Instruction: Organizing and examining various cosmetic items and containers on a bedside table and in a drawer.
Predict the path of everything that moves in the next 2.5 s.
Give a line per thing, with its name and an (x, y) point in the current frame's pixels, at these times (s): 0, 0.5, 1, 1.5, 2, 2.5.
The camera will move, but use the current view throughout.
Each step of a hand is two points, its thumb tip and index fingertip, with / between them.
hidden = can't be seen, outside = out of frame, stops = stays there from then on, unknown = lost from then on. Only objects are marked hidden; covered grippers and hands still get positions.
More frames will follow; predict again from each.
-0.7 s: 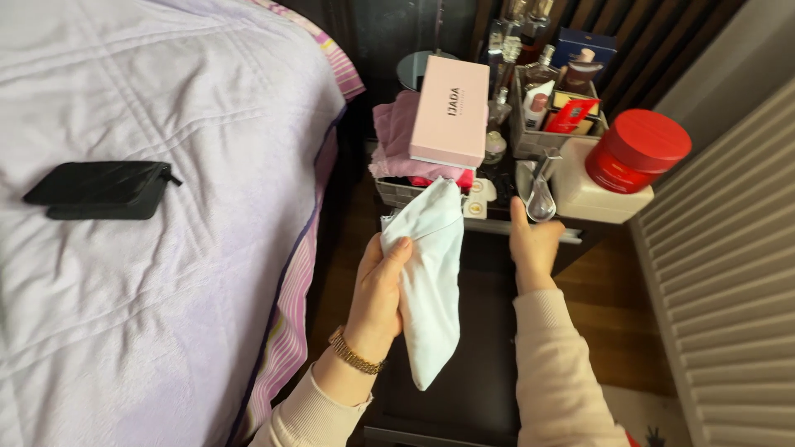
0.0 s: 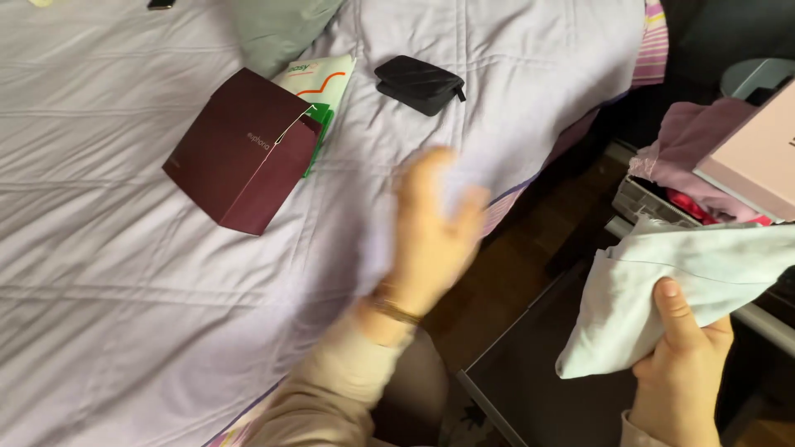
pale blue cloth: (658, 288) (645, 301) (677, 301) outside outside (784, 274)
burgundy perfume box: (244, 150) (229, 149) (385, 184) (720, 258) (721, 285) (689, 261)
left hand: (476, 191)/(453, 156) (164, 161)/(168, 171) unknown
right hand: (666, 279)/(684, 253) (657, 291)/(656, 265) (730, 303)/(725, 278) outside outside (718, 324)/(752, 319)

